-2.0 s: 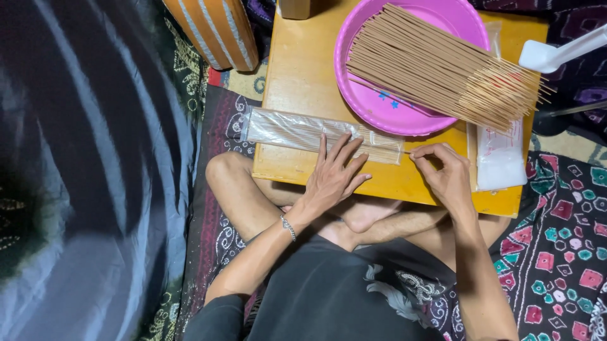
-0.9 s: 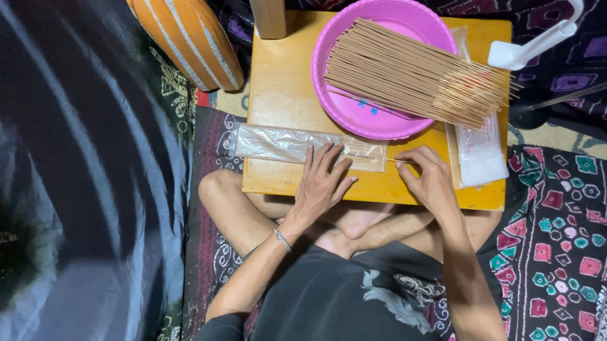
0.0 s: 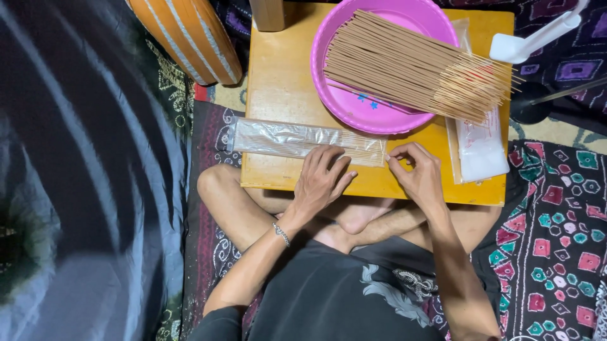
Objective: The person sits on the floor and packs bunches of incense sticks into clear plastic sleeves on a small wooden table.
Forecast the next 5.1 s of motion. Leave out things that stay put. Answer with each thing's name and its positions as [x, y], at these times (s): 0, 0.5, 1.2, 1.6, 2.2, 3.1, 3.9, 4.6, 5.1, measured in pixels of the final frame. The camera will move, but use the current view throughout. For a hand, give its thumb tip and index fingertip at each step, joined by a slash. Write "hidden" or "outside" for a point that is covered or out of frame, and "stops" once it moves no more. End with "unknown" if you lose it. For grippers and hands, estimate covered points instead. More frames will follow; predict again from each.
clear plastic sleeve of incense sticks: [309, 143] [308, 144] [308, 144] [328, 154] [325, 155] [324, 147] [325, 148] [324, 151] [304, 161]
left hand: [356, 170]/[349, 158] [354, 171]/[348, 159] [353, 169]/[349, 158] [354, 193]/[345, 193] [323, 164]/[320, 146] [328, 161]/[322, 142] [325, 160]/[320, 136] [327, 158]/[321, 138] [305, 169]/[299, 150]
right hand: [390, 160]/[390, 156] [391, 159]/[389, 155] [398, 152]/[391, 152] [376, 155]/[370, 152] [340, 173]/[339, 155] [335, 168]/[335, 145] [336, 168]/[338, 147] [338, 166]/[337, 145] [316, 182]/[309, 162]

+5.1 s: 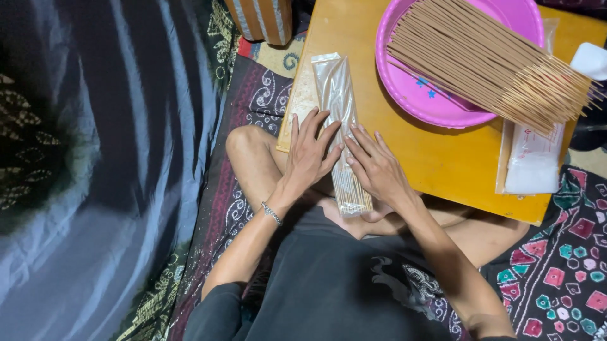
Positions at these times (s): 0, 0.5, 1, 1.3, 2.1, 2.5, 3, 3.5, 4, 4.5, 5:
clear plastic sleeve of incense sticks: [341, 135] [341, 136] [339, 130] [338, 127] [332, 97] [334, 96] [332, 95] [334, 96] [348, 119] stops
left hand: [341, 144]/[339, 122] [339, 142]/[339, 123] [340, 139]/[337, 119] [340, 138]/[337, 126] [346, 137]/[343, 118] [345, 136]/[345, 114] [344, 137]/[340, 113] [351, 139]/[344, 113] [354, 155]/[352, 137] [345, 139]/[342, 125] [343, 137]/[342, 121]
right hand: [349, 160]/[345, 138] [347, 162]/[350, 136] [349, 169]/[353, 134] [354, 171]/[349, 148] [374, 172]/[359, 145] [361, 179]/[361, 150] [360, 174]/[365, 143] [370, 166]/[367, 156] [354, 135]/[358, 115] [351, 137]/[345, 117] [357, 136]/[350, 122]

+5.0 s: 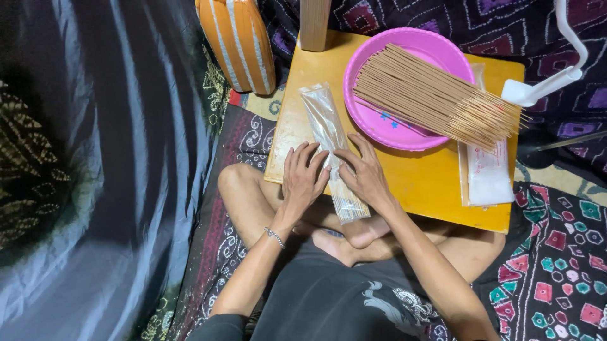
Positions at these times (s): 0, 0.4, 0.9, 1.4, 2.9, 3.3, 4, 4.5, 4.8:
left hand: [329, 166]/[328, 152] [329, 166]/[328, 152] [328, 167]/[328, 152] [337, 164]/[337, 150] [340, 163]/[338, 149] [337, 162]/[338, 148] [339, 161]/[337, 143] stops
right hand: [342, 164]/[335, 152] [344, 163]/[336, 148] [342, 164]/[337, 145] [344, 163]/[340, 144] [348, 170]/[343, 151] [346, 169]/[343, 148] [348, 165]/[345, 144] [348, 164]/[351, 144] [351, 161]/[351, 145]

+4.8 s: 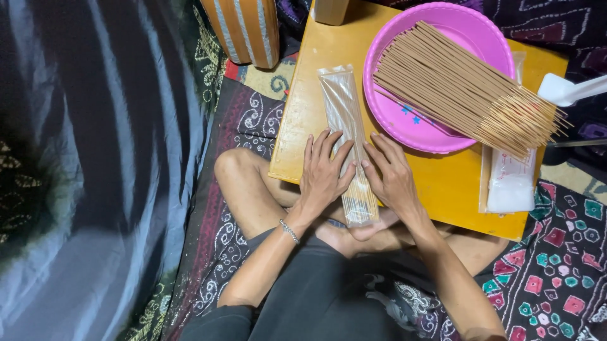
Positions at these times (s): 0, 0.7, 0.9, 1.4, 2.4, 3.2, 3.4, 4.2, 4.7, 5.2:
right hand: [365, 160]/[365, 142] [358, 165]/[357, 149] [358, 166]/[359, 145] [356, 168]/[356, 150] stops

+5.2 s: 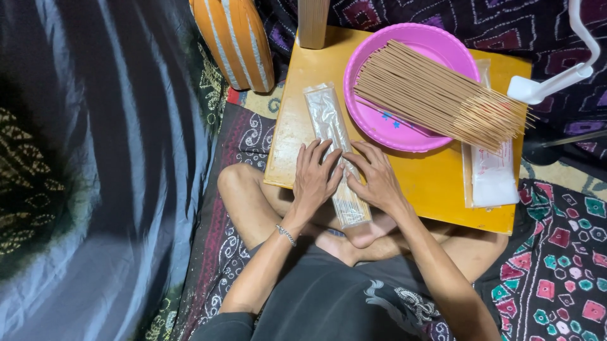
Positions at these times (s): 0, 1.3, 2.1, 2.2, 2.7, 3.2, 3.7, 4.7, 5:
right hand: [347, 174]/[344, 156] [354, 167]/[345, 148] stops

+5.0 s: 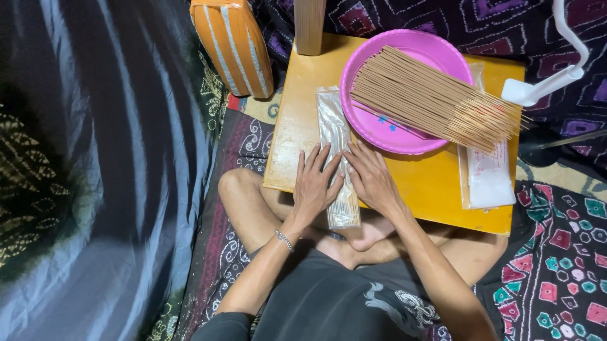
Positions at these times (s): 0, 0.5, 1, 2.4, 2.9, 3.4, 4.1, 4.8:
left hand: [343, 173]/[341, 154] [343, 175]/[337, 149] [342, 174]/[336, 149] [344, 173]/[338, 152] [345, 173]/[337, 151] [345, 174]/[339, 154] [344, 173]/[340, 154] [348, 190]/[349, 180]
right hand: [351, 167]/[345, 153] [350, 167]/[345, 151] [350, 167]/[345, 151] [350, 167]/[344, 152] [350, 167]/[344, 152] [350, 168]/[344, 152] [349, 168]/[344, 151] [364, 176]/[353, 167]

